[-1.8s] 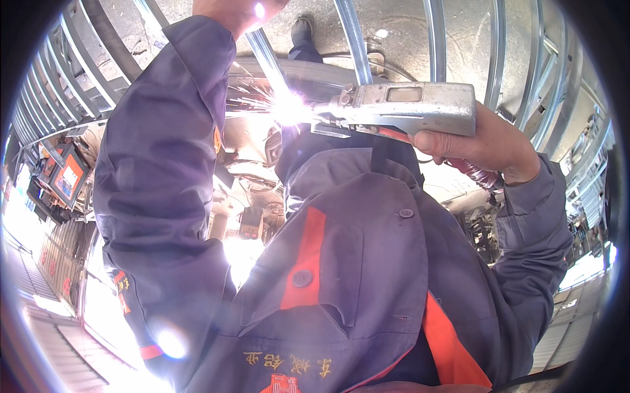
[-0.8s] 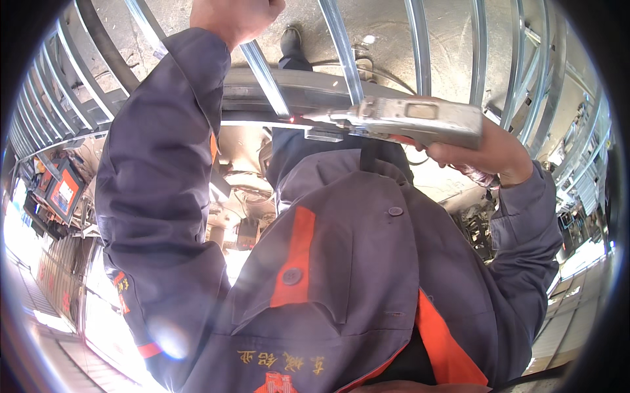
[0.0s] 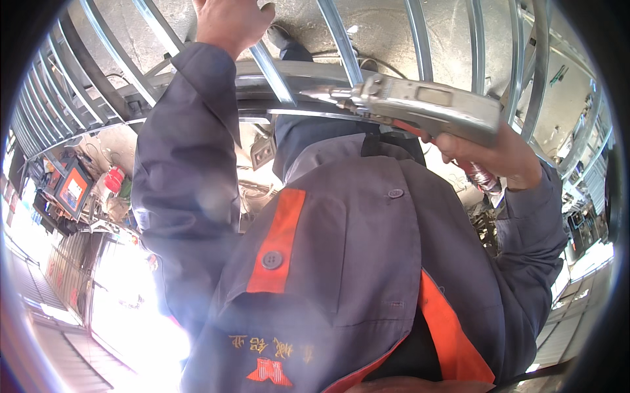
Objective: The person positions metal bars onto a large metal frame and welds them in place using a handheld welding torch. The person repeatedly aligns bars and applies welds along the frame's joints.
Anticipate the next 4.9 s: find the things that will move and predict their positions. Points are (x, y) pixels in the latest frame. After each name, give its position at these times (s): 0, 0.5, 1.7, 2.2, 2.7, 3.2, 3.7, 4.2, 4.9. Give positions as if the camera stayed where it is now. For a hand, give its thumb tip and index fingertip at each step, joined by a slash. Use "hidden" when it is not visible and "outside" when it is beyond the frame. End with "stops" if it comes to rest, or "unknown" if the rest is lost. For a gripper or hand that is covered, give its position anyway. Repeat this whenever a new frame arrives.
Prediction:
silver handheld welding torch with red grip: (425, 106) (393, 87) (398, 86) (406, 90) (485, 123) (482, 141) (466, 118) (463, 113) (464, 113)
left hand: (268, 4)/outside (260, 12)/outside (257, 9)/outside (257, 9)/outside outside (340, 15)/outside (341, 21)/(350, 5) stops
right hand: (442, 148)/(421, 110) (399, 116)/(381, 95) (405, 117)/(391, 103) (411, 120)/(397, 102) (494, 162)/(479, 129) (490, 174)/(472, 137) (475, 145)/(449, 120) (472, 139)/(448, 118) (475, 139)/(451, 117)

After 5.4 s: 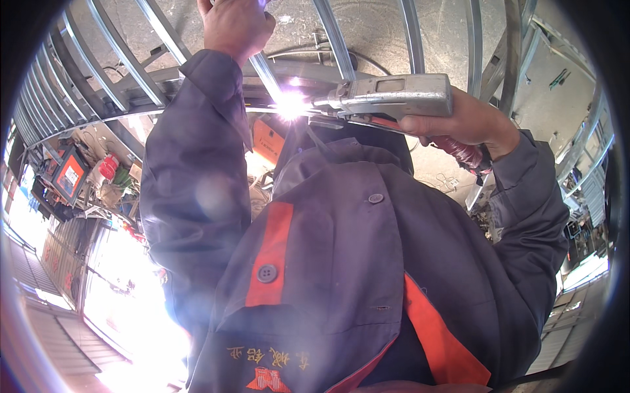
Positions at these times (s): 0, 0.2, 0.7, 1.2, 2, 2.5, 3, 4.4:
silver handheld welding torch with red grip: (396, 98) (422, 103) (496, 191) (504, 190) (463, 118) (464, 120) (464, 120) (559, 192)
left hand: (259, 16)/(273, 0) (262, 15)/outside outside (347, 33)/(363, 17) (347, 44)/(360, 26) (344, 42)/(358, 25) (348, 41)/(363, 24) (369, 20)/(373, 4)
right hand: (403, 127)/(387, 98) (436, 138)/(419, 106) (472, 219)/(479, 185) (492, 223)/(497, 186) (461, 150)/(454, 141) (462, 151)/(455, 144) (462, 152)/(453, 142) (553, 223)/(550, 185)

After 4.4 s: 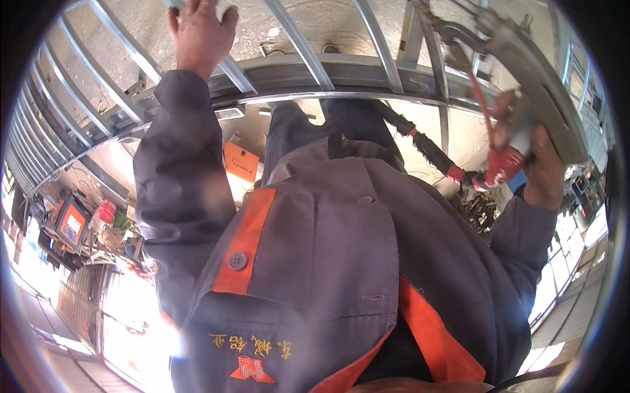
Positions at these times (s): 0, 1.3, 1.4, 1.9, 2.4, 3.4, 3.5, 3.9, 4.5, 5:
silver handheld welding torch with red grip: (527, 84) (422, 53) (422, 54) (424, 57) (429, 60) (564, 110) (578, 141) (567, 257) (534, 134) (487, 78)
left hand: (229, 9)/outside (302, 23)/(313, 13) (302, 23)/(313, 13) (302, 22)/(313, 12) (301, 24)/(310, 13) (293, 16)/(302, 4) (294, 14)/(301, 3) (378, 1)/outside (374, 27)/(357, 28) (374, 31)/(359, 30)
right hand: (537, 128)/(512, 86) (434, 83)/(412, 72) (434, 85)/(413, 73) (434, 88)/(414, 72) (442, 91)/(423, 80) (578, 145)/(547, 105) (583, 177)/(557, 130) (558, 282)/(561, 244) (548, 168)/(539, 139) (496, 104)/(475, 87)

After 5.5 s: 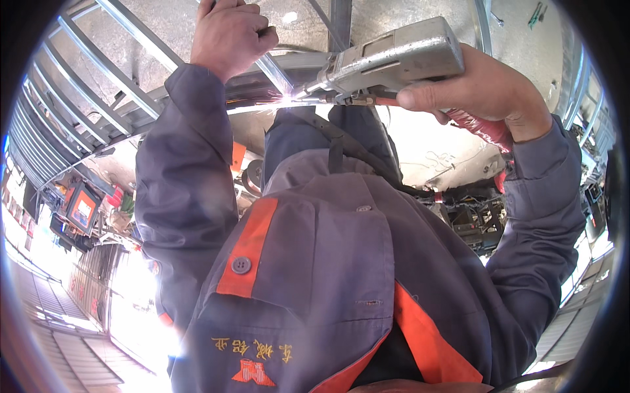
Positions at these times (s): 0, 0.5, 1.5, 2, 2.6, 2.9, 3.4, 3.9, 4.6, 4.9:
silver handheld welding torch with red grip: (396, 59) (397, 61) (413, 68) (546, 92) (520, 320) (514, 314) (520, 284) (533, 301) (590, 271) hidden
left hand: (273, 33)/(255, 38) (270, 30)/(256, 37) (268, 35)/(259, 43) (209, 31)/(209, 21) (305, 163)/(307, 151) (320, 175)/(324, 155) (373, 190)/(374, 171) (411, 189)/(419, 171) (480, 170)/(475, 156) (493, 147)/(492, 134)
right hand: (405, 104)/(389, 77) (404, 103)/(391, 81) (422, 111)/(411, 88) (559, 139)/(534, 91) (483, 358)/(509, 292) (491, 338)/(505, 298) (511, 294)/(518, 275) (528, 309)/(537, 296) (593, 285)/(598, 269) unknown

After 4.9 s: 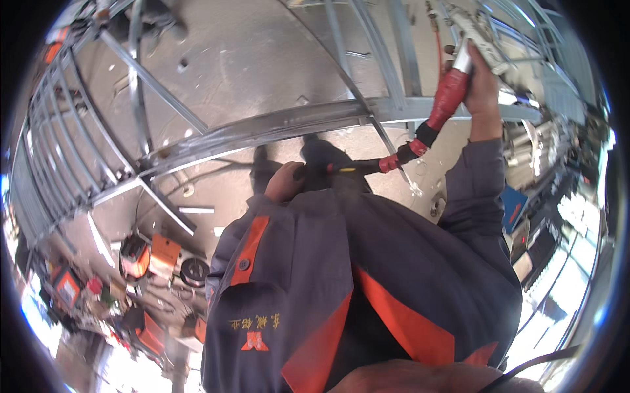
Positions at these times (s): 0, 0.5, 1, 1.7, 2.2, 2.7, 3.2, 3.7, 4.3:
silver handheld welding torch with red grip: (471, 49) (347, 43) (359, 65) (376, 85) stops
left hand: (306, 173)/(304, 161) (299, 185)/(294, 180) (295, 187)/(292, 179) (269, 223)/(267, 218) (276, 262)/(277, 259) (240, 287)/(238, 282) (226, 289)/(227, 285) (303, 280)/(303, 275) (340, 234)/(338, 228)
right hand: (469, 45)/(452, 45) (336, 41)/(338, 47) (349, 62)/(353, 56) (341, 173)/(340, 157) (309, 212)/(305, 202) (328, 257)/(330, 249) (321, 285)/(324, 282) (349, 278)/(345, 278) (411, 152)/(427, 145)

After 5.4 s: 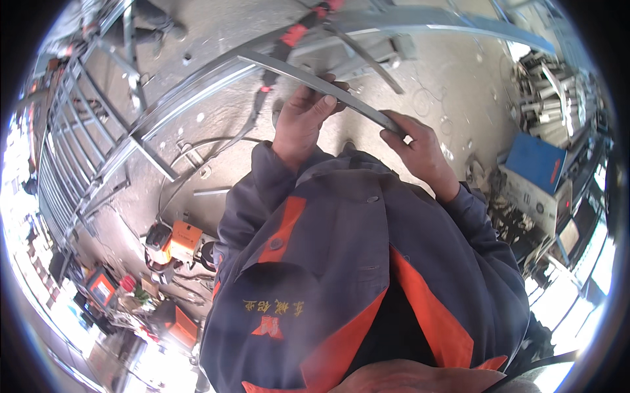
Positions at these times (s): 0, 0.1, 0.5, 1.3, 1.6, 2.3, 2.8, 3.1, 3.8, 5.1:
short flat metal strip: (323, 86) (267, 77) (164, 81) (174, 100) (171, 104) (175, 104) (178, 100) (179, 95) (180, 92) (170, 100)
left hand: (329, 97)/(333, 78) (276, 88)/(279, 65) (157, 91)/(160, 75) (170, 100)/(181, 101) (171, 112)/(166, 103) (177, 119)/(173, 105) (141, 95)/(136, 99) (147, 86)/(141, 95) (153, 97)/(147, 101) (144, 105)/(144, 112)
right hand: (385, 134)/(384, 114) (343, 107)/(341, 88) (200, 70)/(202, 55) (203, 75)/(204, 70) (204, 78)/(205, 75) (207, 78)/(209, 71) (210, 73)/(212, 65) (215, 73)/(215, 64) (211, 78)/(213, 63) (202, 87)/(199, 73)

